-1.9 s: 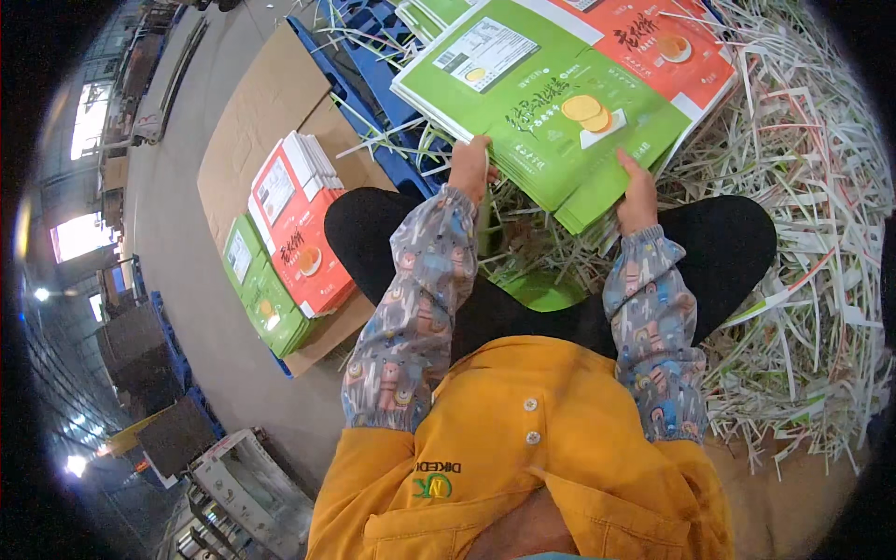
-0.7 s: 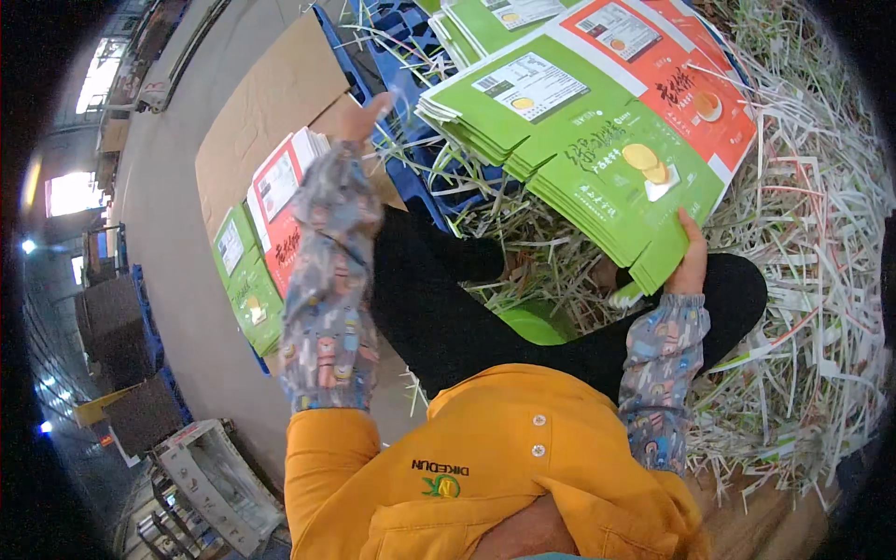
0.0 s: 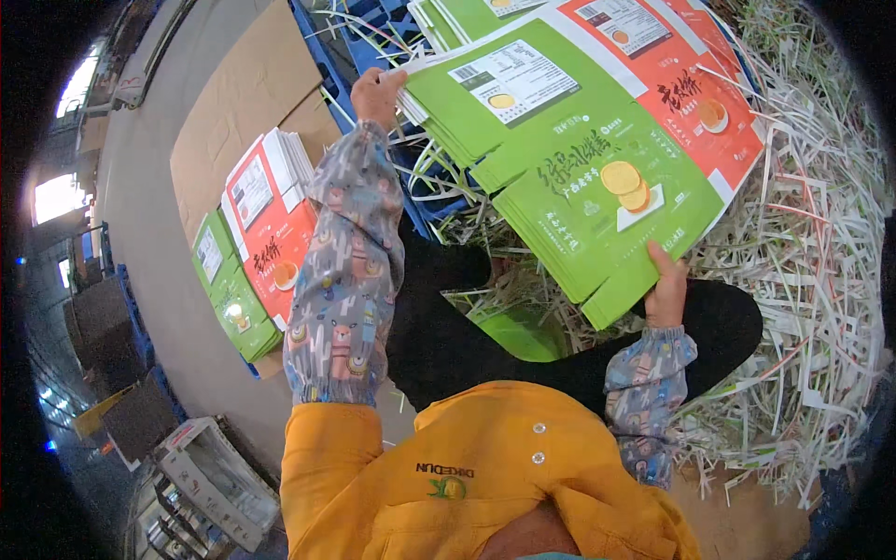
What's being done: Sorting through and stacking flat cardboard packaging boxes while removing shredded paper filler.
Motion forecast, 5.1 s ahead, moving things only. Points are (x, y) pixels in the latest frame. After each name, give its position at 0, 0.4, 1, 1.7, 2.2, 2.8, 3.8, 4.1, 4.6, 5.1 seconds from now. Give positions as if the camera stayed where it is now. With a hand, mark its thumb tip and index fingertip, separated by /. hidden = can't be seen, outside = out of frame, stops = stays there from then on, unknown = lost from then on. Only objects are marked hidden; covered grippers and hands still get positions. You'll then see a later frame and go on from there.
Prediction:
bundle of green flat boxes: (560, 161) (541, 178) (530, 170) (533, 152) (521, 151) (483, 148) (461, 162) (375, 220) (378, 238) (637, 169)
bundle of red flat boxes: (675, 81) (645, 73) (730, 165) (750, 167) (748, 147) (738, 143) (650, 96) (642, 89) (593, 108) (593, 108)
left hand: (400, 74)/(389, 82) (335, 52)/(324, 39) (467, 226)/(456, 219) (476, 230)/(471, 207) (474, 217)/(467, 199) (419, 201)/(417, 180) (384, 225)/(378, 197) (257, 315)/(261, 276) (261, 339)/(231, 254) (546, 208)/(542, 187)
right hand: (654, 244)/(652, 233) (651, 247)/(643, 237) (587, 274)/(580, 244) (696, 210)/(687, 215) (684, 174)/(675, 166) (656, 182)/(650, 174) (525, 108)/(522, 78) (527, 116)/(520, 87) (554, 119)/(542, 115) (702, 220)/(702, 196)

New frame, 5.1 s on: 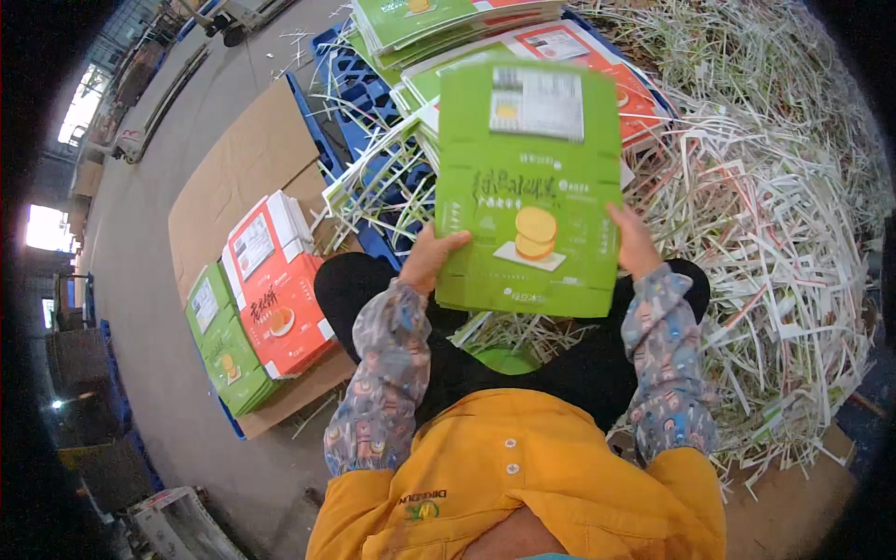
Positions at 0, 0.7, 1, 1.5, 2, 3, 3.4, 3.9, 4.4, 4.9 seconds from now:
bundle of green flat boxes: (532, 189) (537, 206) (549, 205) (511, 207) (467, 226) (156, 407) (209, 369) (211, 364) (218, 344) (218, 344)
bundle of red flat boxes: (443, 137) (443, 137) (443, 137) (443, 137) (443, 137) (443, 137) (443, 137) (443, 137) (443, 137) (550, 138)
left hand: (461, 233)/(459, 221) (508, 243)/(525, 248) (511, 252)/(521, 258) (456, 272)/(448, 271) (434, 275)/(434, 263) (211, 445)/(201, 443) (241, 393)/(238, 396) (270, 374)/(274, 401) (281, 382)/(276, 387) (258, 303)/(244, 302)
right hand: (604, 217)/(602, 199) (577, 202)/(580, 190) (579, 192)/(581, 171) (576, 223)/(576, 214) (584, 222)/(566, 221) (149, 316)/(155, 306) (384, 224)/(389, 227) (480, 214)/(484, 218) (530, 227)/(532, 227) (611, 217)/(612, 223)

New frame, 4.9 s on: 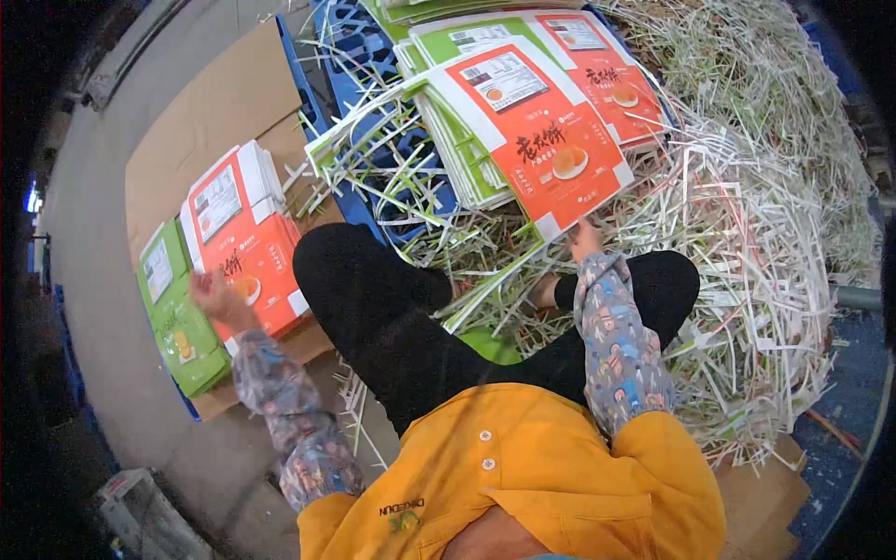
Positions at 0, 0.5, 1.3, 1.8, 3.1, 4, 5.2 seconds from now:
bundle of red flat boxes: (535, 129) (541, 140) (537, 143) (539, 132) (536, 139) (541, 160) (612, 167)
bunch of paper trim strips: (361, 115) (361, 115) (361, 115) (361, 115) (361, 115) (361, 115) (411, 161)
left hand: (217, 268)/(202, 266) (489, 201)/(484, 201) (489, 209)/(489, 197) (493, 198)/(491, 182) (487, 195)/(490, 185) (519, 241)/(519, 257) (508, 185)/(502, 176)
right hand: (578, 213)/(577, 219) (555, 231)/(552, 222) (607, 219)/(599, 216) (598, 226)/(590, 225) (668, 185)/(683, 183) (589, 217)/(586, 209) (693, 241)/(691, 225)

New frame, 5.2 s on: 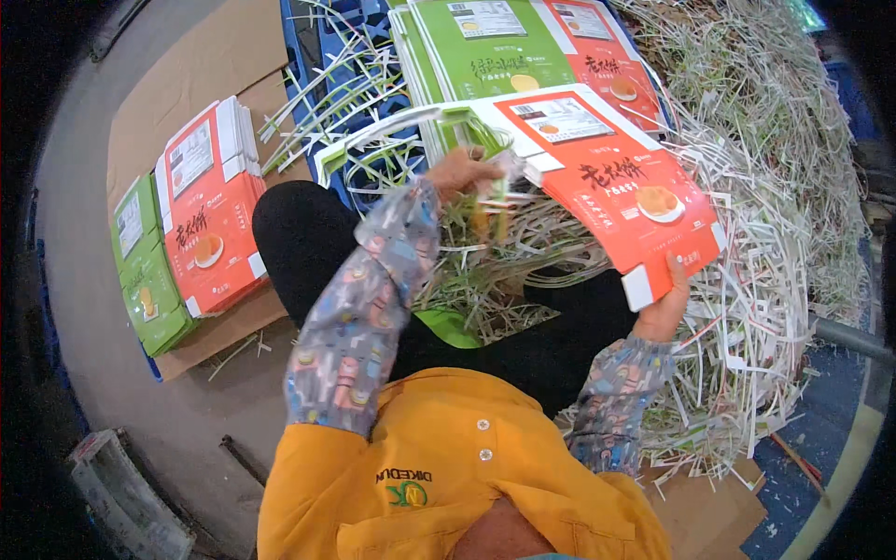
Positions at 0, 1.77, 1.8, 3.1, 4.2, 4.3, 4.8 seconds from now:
bundle of red flat boxes: (609, 171) (578, 167) (576, 170) (493, 191) (269, 218) (255, 203) (475, 26)
bunch of paper trim strips: (399, 129) (404, 64) (441, 70) (462, 68) (643, 122) (631, 112) (631, 112)
left hand: (496, 167)/(491, 157) (430, 102)/(424, 73) (448, 127)/(434, 101) (422, 212)/(425, 201) (156, 272)/(168, 238) (151, 260)/(170, 221) (396, 41)/(405, 25)
right hand: (674, 255)/(674, 238) (600, 267)/(607, 252) (585, 251)/(586, 241) (582, 197)/(583, 208) (726, 196)/(733, 192) (735, 195)/(744, 192) (616, 112)/(637, 85)

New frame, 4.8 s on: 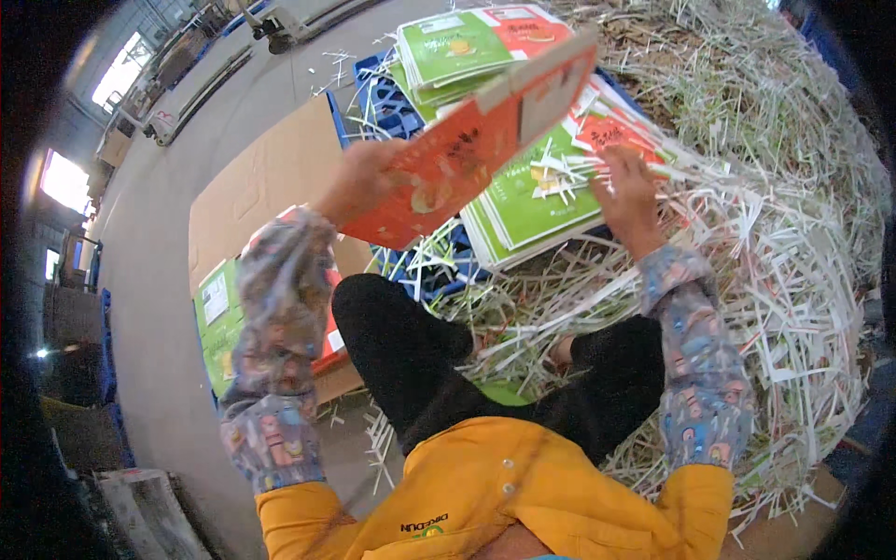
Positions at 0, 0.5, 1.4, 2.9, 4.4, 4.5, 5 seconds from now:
bundle of red flat boxes: (462, 151) (502, 193) (491, 171) (298, 295) (288, 288) stops
bundle of green-and-red printed sheets: (563, 161) (563, 161) (563, 161) (563, 161) (533, 145) stops
left hand: (412, 176)/(416, 161) (465, 221)/(455, 206) (401, 209)/(407, 196) (311, 350)/(309, 356) (515, 247)/(513, 241) (514, 245)/(513, 238) (512, 238)/(512, 229)
right hand: (594, 182)/(603, 153) (537, 167)/(532, 132) (545, 143)/(546, 139) (533, 247)/(534, 234) (549, 229)/(545, 231) (551, 230)/(547, 230) (556, 223)/(552, 225)

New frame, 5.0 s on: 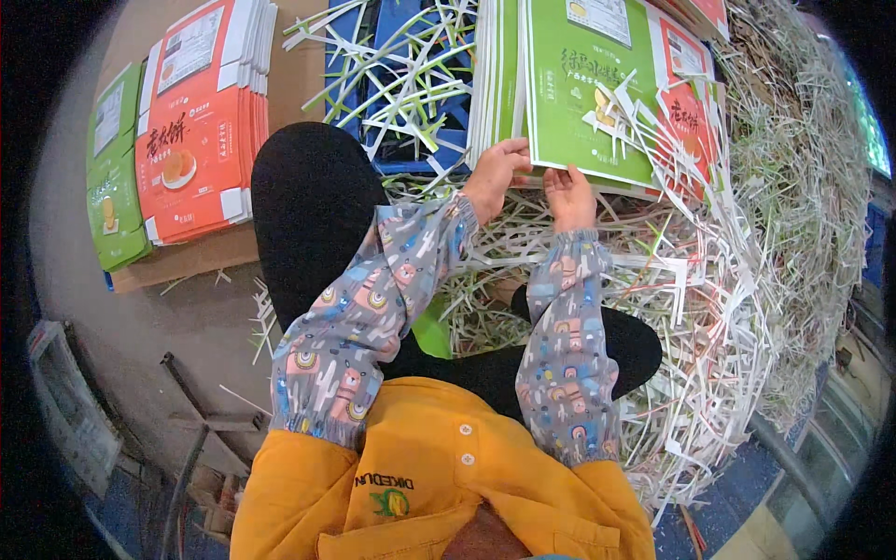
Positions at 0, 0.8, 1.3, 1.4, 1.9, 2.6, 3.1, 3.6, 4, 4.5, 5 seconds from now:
bundle of green-and-red printed sheets: (630, 87) (611, 138) (600, 146) (600, 146) (605, 161) (603, 177) (612, 187) (597, 170) (589, 154) (602, 167) (597, 183)
left hand: (527, 160)/(529, 144) (452, 72)/(452, 76) (469, 30)/(458, 18) (469, 33)/(457, 24) (482, 170)/(485, 169) (493, 227)/(492, 209) (507, 223)/(504, 198) (489, 209)/(489, 187) (472, 198)/(473, 174) (508, 226)/(509, 203) (496, 267)/(499, 274)
right hand: (573, 163)/(566, 160) (582, 253)/(577, 238) (563, 264)/(548, 249) (563, 259)/(545, 244) (536, 248)/(530, 234) (571, 253)/(551, 234) (580, 271)/(562, 280) (622, 247)/(604, 226) (616, 234)/(612, 225) (591, 256)/(573, 238) (577, 234)/(573, 222)

